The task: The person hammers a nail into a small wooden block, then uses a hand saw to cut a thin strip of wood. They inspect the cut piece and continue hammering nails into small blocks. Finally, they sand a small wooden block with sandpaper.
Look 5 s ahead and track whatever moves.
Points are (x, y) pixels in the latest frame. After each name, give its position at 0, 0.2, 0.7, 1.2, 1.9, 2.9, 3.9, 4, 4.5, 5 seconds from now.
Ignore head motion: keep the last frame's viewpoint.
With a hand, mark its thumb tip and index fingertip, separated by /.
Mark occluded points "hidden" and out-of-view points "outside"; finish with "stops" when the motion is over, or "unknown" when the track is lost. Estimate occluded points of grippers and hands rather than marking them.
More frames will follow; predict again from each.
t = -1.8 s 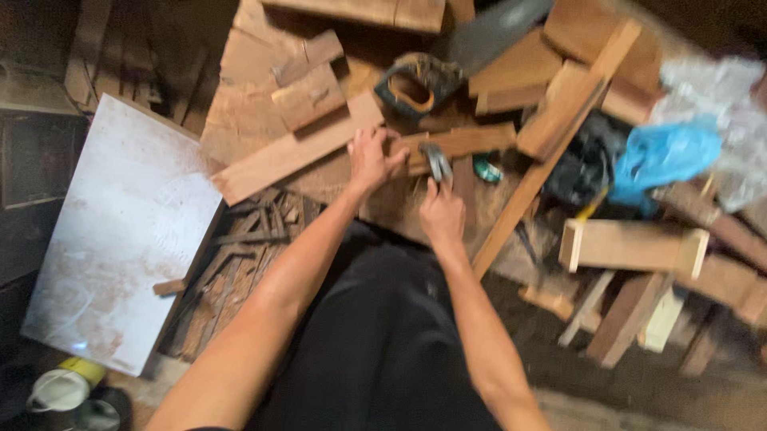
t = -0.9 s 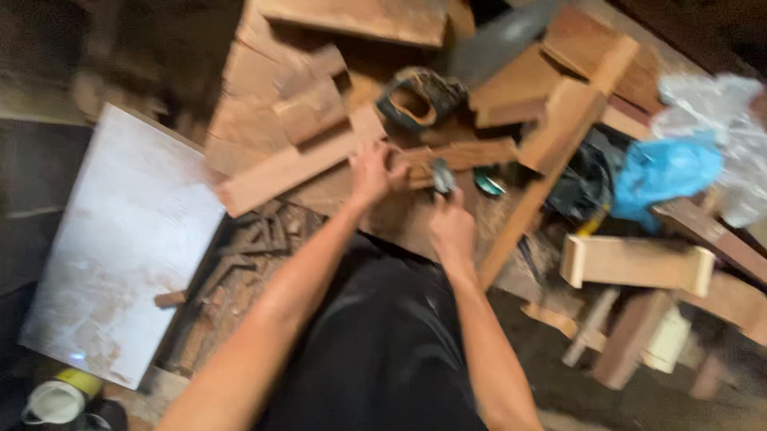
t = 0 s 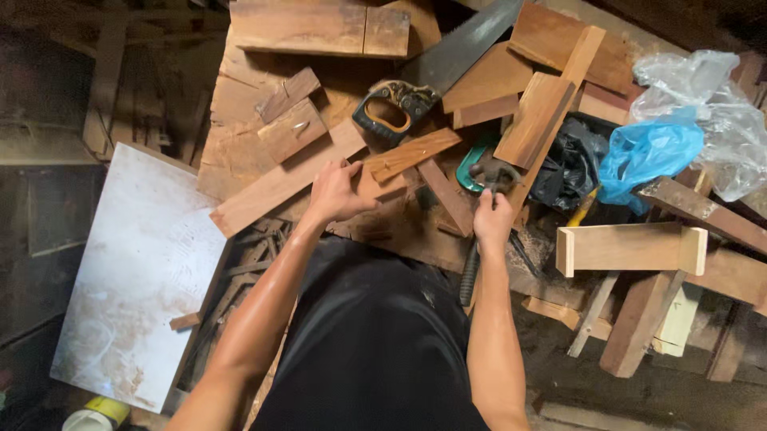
claw hammer: (485, 215) (474, 205) (462, 211) (486, 216) (494, 214) (519, 208) (514, 209) (511, 209) (508, 210) (478, 207)
grained wood strip nailed to a small block: (405, 157) (406, 153) (405, 154) (429, 158) (430, 166) (457, 128) (465, 143) (460, 141) (458, 143) (431, 150)
dark brown wood slat: (445, 194) (445, 194) (433, 196) (461, 199) (473, 198) (484, 196) (470, 204) (468, 203) (472, 207) (449, 195)
left hand: (377, 206)/(362, 162) (374, 204)/(361, 155) (374, 201)/(357, 152) (389, 206)/(377, 174) (396, 214)/(389, 182) (396, 195)/(382, 130) (391, 193)/(384, 136) (387, 196)/(377, 137) (395, 201)/(386, 144) (385, 205)/(373, 160)
right hand: (485, 188)/(482, 202) (467, 189)/(470, 182) (431, 203)/(447, 192) (469, 202)/(478, 190) (485, 191)/(494, 177) (491, 214)/(514, 189) (460, 210)/(494, 186) (459, 211)/(489, 187) (473, 208)/(498, 200) (449, 198)/(468, 191)

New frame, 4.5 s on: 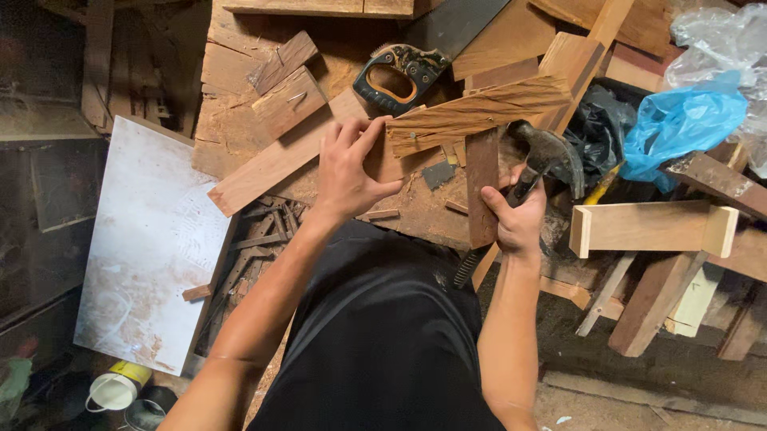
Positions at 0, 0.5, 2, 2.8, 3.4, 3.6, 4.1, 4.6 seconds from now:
claw hammer: (521, 192) (491, 185) (444, 175) (473, 178) (479, 178) (465, 173) (430, 172) (426, 176)
grained wood strip nailed to a small block: (467, 116) (441, 122) (428, 130) (443, 135) (431, 130) stops
dark brown wood slat: (482, 188) (460, 172) hidden (446, 175) (446, 169) (446, 156) (450, 169) (450, 169)
left hand: (397, 181)/(386, 118) (391, 182)/(377, 133) (390, 137)/(370, 134) (408, 152)/(393, 131) (386, 151)/(384, 138) (389, 146)/(380, 143) (386, 153)/(381, 127) (389, 165)/(381, 145)
right hand: (483, 189)/(511, 180) (460, 175)/(480, 167) (438, 168)/(439, 169) (441, 187)/(467, 180) (463, 166)/(478, 162) (444, 165)/(458, 166) (424, 176)/(429, 162) (413, 175)/(421, 161)

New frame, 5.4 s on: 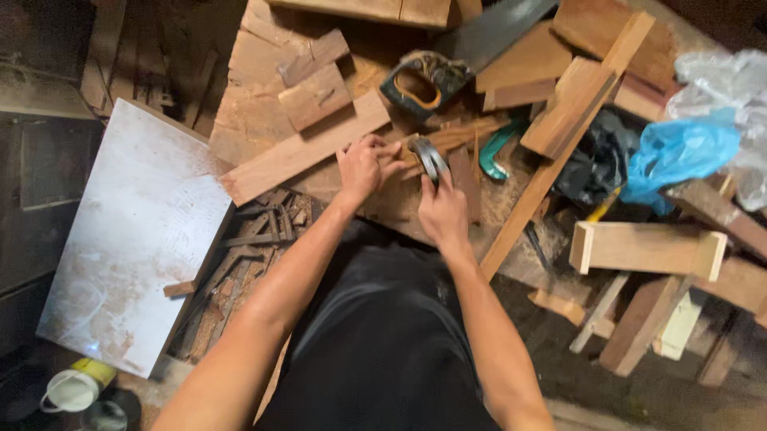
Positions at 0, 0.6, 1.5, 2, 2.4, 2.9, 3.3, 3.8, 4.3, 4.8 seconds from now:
claw hammer: (435, 177) (433, 181) (456, 181) (458, 187) (457, 190) (459, 191) (462, 192) (456, 194) (496, 212) (508, 199)
grained wood strip nailed to a small block: (448, 136) (444, 140) (450, 139) (442, 144) (442, 144) (442, 144) (441, 147) (446, 150) (453, 142) (474, 134)
left hand: (405, 167)/(398, 148) (404, 167)/(397, 149) (399, 179)/(400, 150) (413, 182)/(401, 148) (416, 177)/(406, 145) (427, 181)/(414, 154) (400, 173)/(397, 149) (411, 165)/(390, 156) (428, 169)/(420, 149) (460, 172)/(465, 149)
right hand: (427, 181)/(432, 172) (427, 183)/(437, 182) (448, 181)/(456, 168) (450, 183)/(458, 166) (449, 187)/(455, 174) (454, 187)/(458, 176) (451, 185)/(457, 183) (442, 191)/(447, 182) (499, 185)/(492, 192) (503, 188)/(515, 183)

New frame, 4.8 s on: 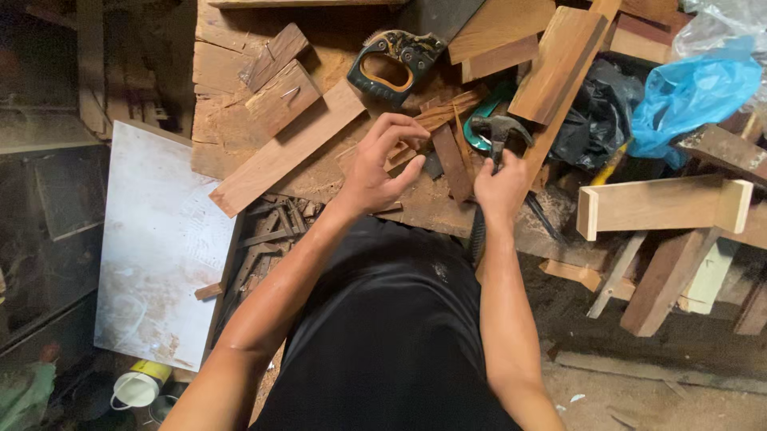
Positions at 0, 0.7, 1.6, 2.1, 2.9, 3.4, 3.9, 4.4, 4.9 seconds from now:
claw hammer: (494, 174) (490, 152) (458, 154) stops
grained wood strip nailed to a small block: (429, 120) (431, 78) stops
wide wooden block with a protruding nail: (283, 98) (283, 98) (329, 93) (356, 106) (343, 100) (345, 106) (346, 109) (324, 95) (335, 105)
left hand: (426, 159)/(428, 134) (321, 122)/(324, 106) (342, 143)/(325, 83) (362, 145)/(355, 78) (362, 170)/(338, 76) (352, 197)/(338, 80) (322, 175)/(341, 87) (288, 135)/(334, 80) (256, 128)/(336, 79)
right hand: (490, 160)/(504, 153) (475, 129)/(490, 122) (396, 105)/(373, 91) (424, 127)/(409, 97) (420, 133)/(385, 95) (425, 141)/(400, 101) (430, 135)/(402, 102) (361, 177)/(362, 96) (397, 176)/(396, 115)

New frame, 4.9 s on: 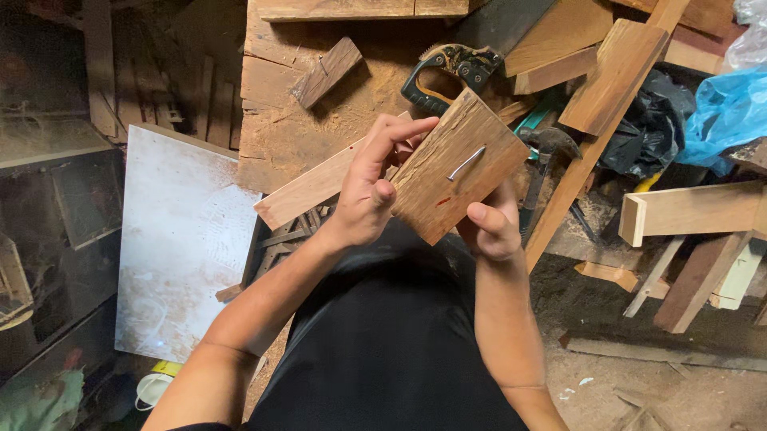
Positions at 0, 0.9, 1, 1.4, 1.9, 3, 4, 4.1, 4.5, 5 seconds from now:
wide wooden block with a protruding nail: (459, 165) (494, 153) (496, 153) (500, 153) (499, 153) (474, 156) (478, 154) (478, 153) (485, 153) (491, 154)
left hand: (386, 192)/(432, 121) (398, 175)/(404, 197) (368, 177)/(405, 198) (361, 162)/(410, 196) (388, 160)/(398, 145) (386, 146)/(393, 147) (333, 120)/(392, 135) (337, 122)/(393, 139) (373, 153)/(387, 172) (377, 169)/(402, 177)
right hand: (479, 210)/(470, 144) (511, 184)/(482, 126) (516, 185)/(492, 124) (521, 186)/(488, 129) (521, 180)/(496, 122) (514, 172)/(475, 119) (517, 168)/(476, 119) (518, 169)/(480, 121) (525, 172)/(491, 120) (534, 174)/(499, 122)

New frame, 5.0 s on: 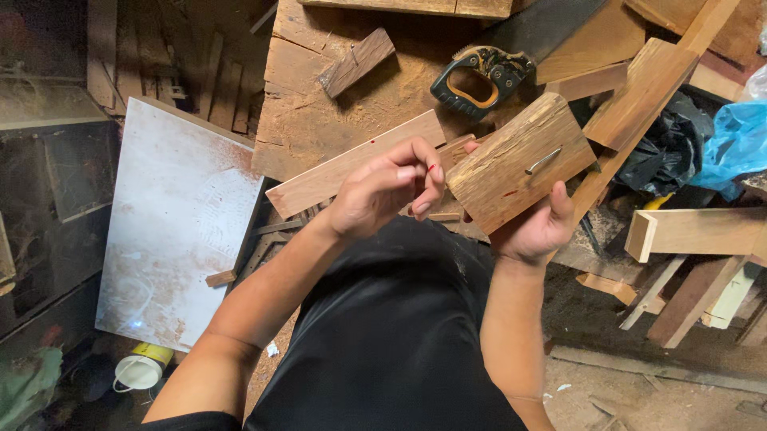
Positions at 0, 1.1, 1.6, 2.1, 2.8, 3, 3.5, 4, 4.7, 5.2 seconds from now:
wide wooden block with a protruding nail: (521, 162) (522, 163) (506, 154) (411, 132) (405, 90) stops
left hand: (409, 168)/(433, 178) (402, 158)/(436, 179) (431, 158)/(427, 123) (370, 135)/(362, 113) (376, 112)/(405, 114) (395, 125)/(426, 128) (411, 144)/(449, 152) (407, 142)/(448, 160) (459, 201)/(462, 168) (445, 234)/(456, 169)
right hand: (563, 185)/(528, 129) (561, 187)/(523, 135) (539, 172)/(508, 126) (418, 124)/(415, 114) (463, 135)/(457, 118) (474, 136)/(458, 122) (485, 143)/(450, 128) (494, 149)/(441, 142) (494, 148)/(443, 140) (501, 151)/(445, 144)

